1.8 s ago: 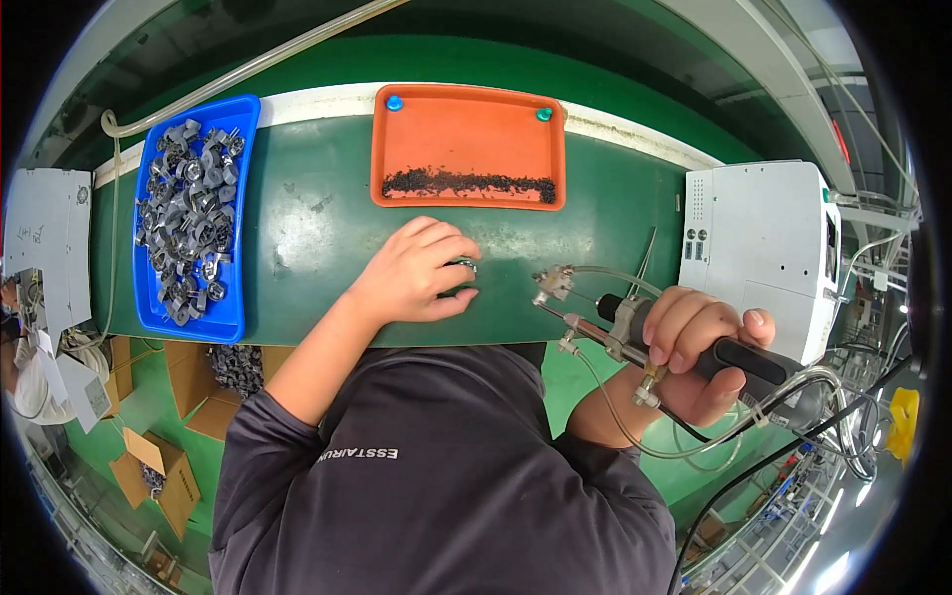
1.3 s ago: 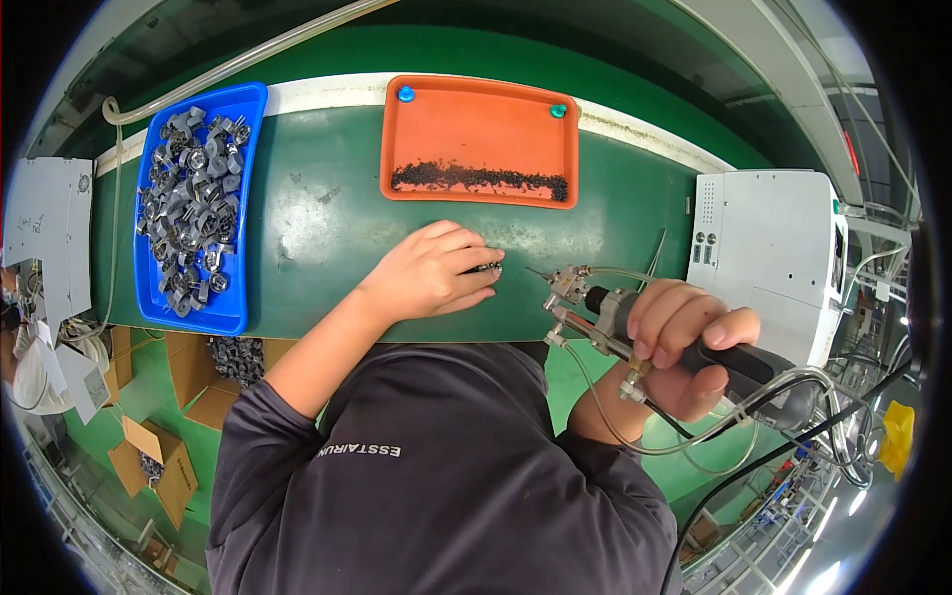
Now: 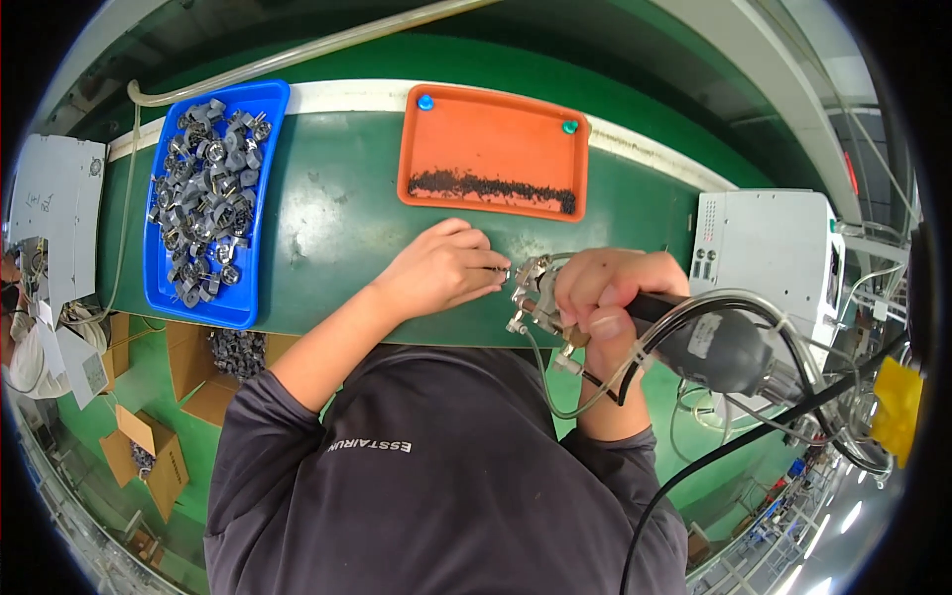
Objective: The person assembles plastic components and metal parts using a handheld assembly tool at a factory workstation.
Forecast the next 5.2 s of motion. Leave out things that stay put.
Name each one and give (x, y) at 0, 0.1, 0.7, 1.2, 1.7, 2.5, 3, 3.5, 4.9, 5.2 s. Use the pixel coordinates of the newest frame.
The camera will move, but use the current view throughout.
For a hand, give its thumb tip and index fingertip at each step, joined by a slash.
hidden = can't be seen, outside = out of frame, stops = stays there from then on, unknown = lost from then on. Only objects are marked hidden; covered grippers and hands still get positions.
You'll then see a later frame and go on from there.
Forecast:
handheld electric screwdriver: (640, 312) (643, 318) (664, 343) (656, 353) (651, 353) (680, 376) (698, 341) (694, 353) (686, 356) (671, 342)
small grey plug insert with metal pins: (503, 272) (504, 273) (509, 274) (511, 276) (510, 275) (510, 271) (181, 226) hidden hidden hidden
small grey plug insert with metal pins: hidden hidden hidden hidden hidden hidden (116, 112) hidden (528, 274) (522, 267)
left hand: (494, 288)/(498, 278) (495, 289)/(498, 280) (496, 286)/(508, 279) (494, 291)/(504, 280) (497, 289)/(504, 279) (498, 281)/(500, 275) (196, 203)/(188, 201) (160, 117)/(141, 100) (502, 295)/(495, 272) (498, 292)/(506, 278)
right hand: (603, 316)/(613, 292) (616, 319)/(621, 295) (702, 379)/(694, 335) (666, 396)/(666, 349) (656, 398)/(656, 349) (679, 405)/(688, 370) (674, 361)/(686, 313) (648, 365)/(674, 330) (688, 406)/(693, 351) (659, 404)/(676, 341)

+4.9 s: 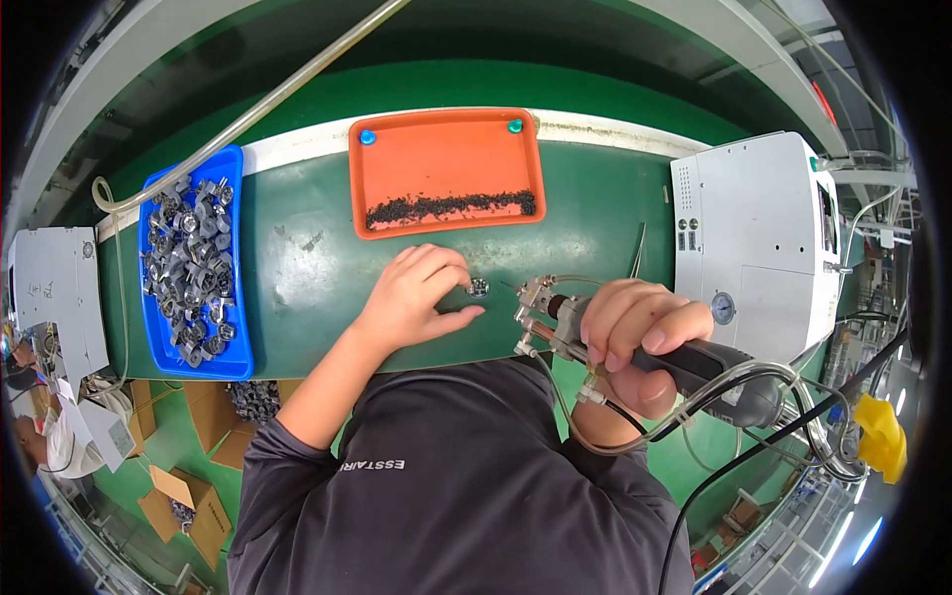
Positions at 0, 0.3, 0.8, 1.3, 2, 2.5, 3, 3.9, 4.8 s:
handheld electric screwdriver: (646, 345) (625, 333) (609, 327) (591, 320) (640, 334) (611, 339) (599, 344) (584, 356) (670, 229)
small grey plug insert with metal pins: (476, 287) (471, 281) (471, 287) (467, 284) (466, 291) (467, 289) (469, 292) (473, 297) (145, 271)
right hand: (655, 400)/(655, 338) (620, 403)/(633, 331) unknown

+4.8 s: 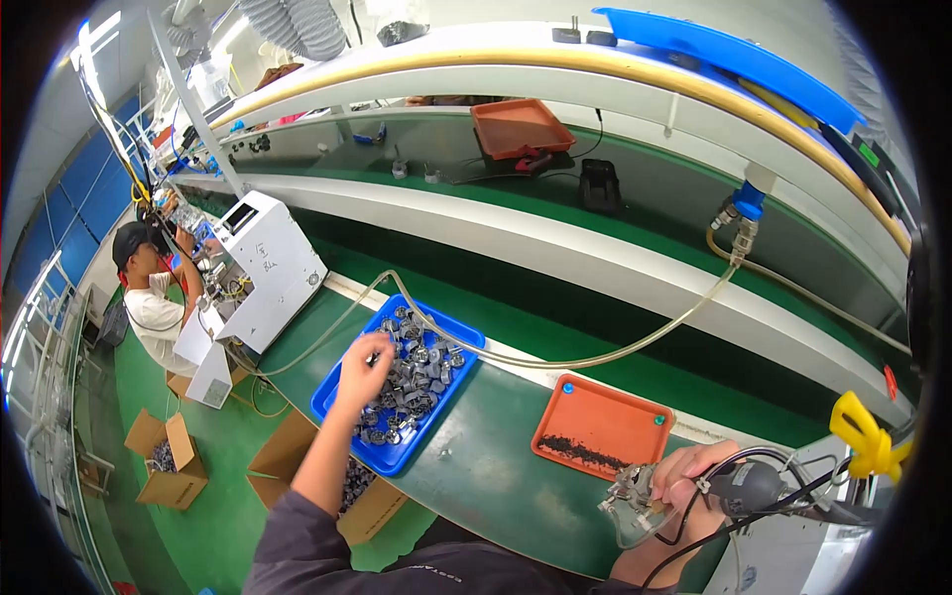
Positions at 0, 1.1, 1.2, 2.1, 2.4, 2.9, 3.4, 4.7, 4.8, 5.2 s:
handheld electric screwdriver: (699, 488) (719, 516) (720, 528) (682, 526) (685, 541) (692, 541) (700, 534) (669, 530) (668, 529) (664, 517)
small grey plug insert with metal pins: hidden (497, 399) (546, 468) (596, 503) stops
left hand: (391, 354)/(391, 348) (512, 410)/(506, 394) (554, 477)/(551, 461) (585, 511)/(588, 504) (595, 517)/(603, 508) (587, 468)/(595, 460) (584, 513)/(591, 507) stops
right hand: (670, 484)/(696, 467) (690, 509)/(718, 496) (705, 526)/(723, 505) (690, 563)/(702, 520) (691, 593)/(701, 549) (697, 587)/(712, 545) (719, 565)/(723, 528) (679, 576)/(684, 534) (679, 575)/(683, 533) (676, 540)/(681, 518)

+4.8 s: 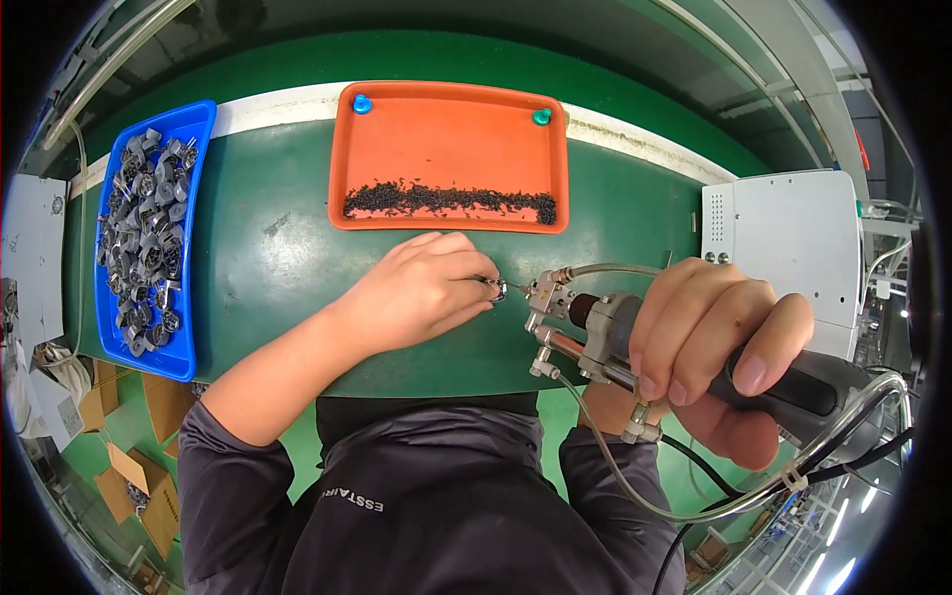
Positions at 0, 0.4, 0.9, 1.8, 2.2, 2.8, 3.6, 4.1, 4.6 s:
handheld electric screwdriver: (702, 360) (698, 336) (744, 360) (694, 361) (686, 360) (669, 361) (867, 435) (889, 379) (881, 333)
small grey plug insert with metal pins: (494, 289) (501, 288) (496, 291) (501, 289) (501, 288) (504, 289) (474, 272) (125, 292) hidden
left hand: (485, 308)/(487, 296) (487, 306)/(489, 295) (486, 309)/(489, 297) (483, 307)/(493, 292) (481, 308)/(492, 293) (484, 308)/(489, 294) (460, 289)/(464, 275) (134, 271)/(124, 263) (525, 272)/(539, 200)
right hand: (754, 480)/(755, 380) (762, 418)/(739, 336) (824, 465)/(828, 381) (771, 486)/(766, 384) (753, 490)/(747, 389) (730, 496)/(724, 387) unknown

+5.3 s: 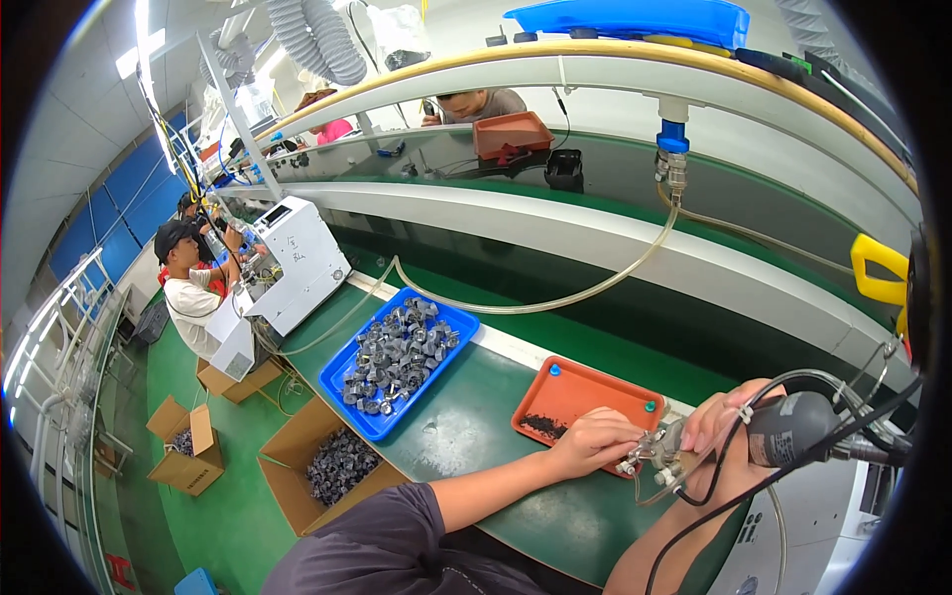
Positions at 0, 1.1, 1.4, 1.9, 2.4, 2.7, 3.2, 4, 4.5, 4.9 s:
handheld electric screwdriver: (729, 436) (756, 436) (754, 441) (739, 422) (764, 443) (793, 463) (793, 484) (769, 476) (720, 486) (685, 501)
small grey plug insert with metal pins: hidden hidden hidden hidden hidden hidden hidden hidden (562, 448) (571, 498)
left hand: (632, 445)/(638, 435) (577, 467)/(602, 429) (578, 468)/(604, 429) (576, 463)/(571, 423) (563, 459)/(571, 421) (556, 473)/(572, 410) (590, 477)/(604, 427) (468, 311)/(464, 299) (558, 453)/(571, 441) (569, 509)/(582, 491)
right hand: (730, 399)/(739, 399) (768, 417)/(785, 401) (776, 427)/(789, 403) (768, 418)/(775, 384) (786, 438)/(795, 404) (797, 440)/(814, 418) (807, 458)/(819, 439) (806, 497)/(802, 445) (767, 503)/(762, 467) (703, 529)/(722, 483)

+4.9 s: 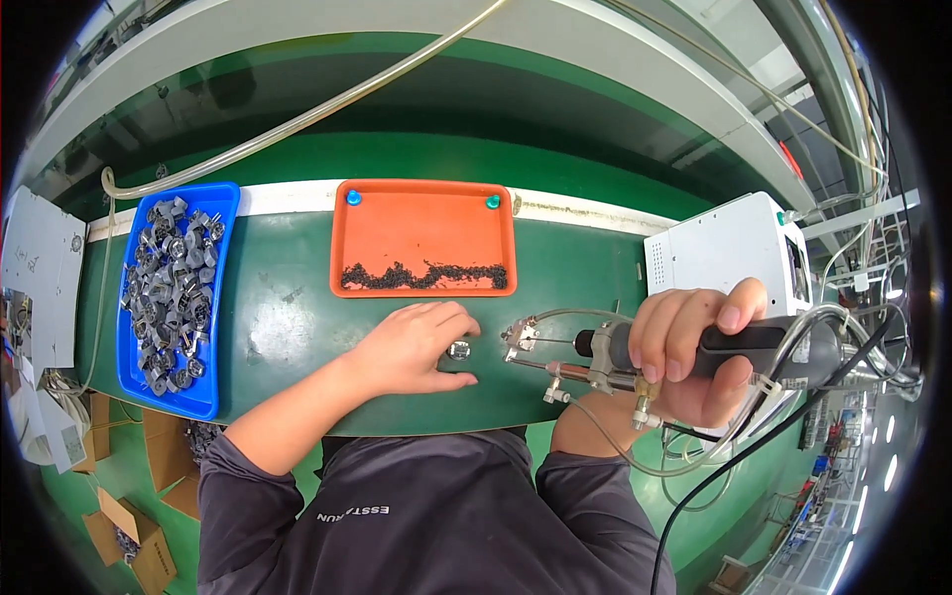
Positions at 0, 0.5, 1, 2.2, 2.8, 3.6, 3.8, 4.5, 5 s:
handheld electric screwdriver: (692, 348) (652, 339) (628, 341) (609, 344) (598, 334) (631, 350) (609, 350) (608, 353) (674, 376)
small grey plug insert with metal pins: (458, 350) (469, 342) (472, 341) (471, 338) (473, 339) (474, 337) (472, 337) (471, 334) (364, 296)
left hand: (464, 363)/(467, 337) (460, 357)/(462, 347) (466, 356)/(461, 348) (468, 358)/(465, 347) (469, 357)/(463, 349) (464, 354)/(468, 342) (462, 355)/(465, 344) (462, 355)/(467, 343) (355, 311)/(355, 301)
right hand: (743, 384)/(728, 315) (701, 380)/(682, 322) (646, 368)/(642, 329) (615, 386)/(633, 337) (547, 365)/(578, 327) (676, 396)/(663, 335) (646, 401)/(636, 343) (582, 414)/(599, 363) (732, 405)/(708, 365)

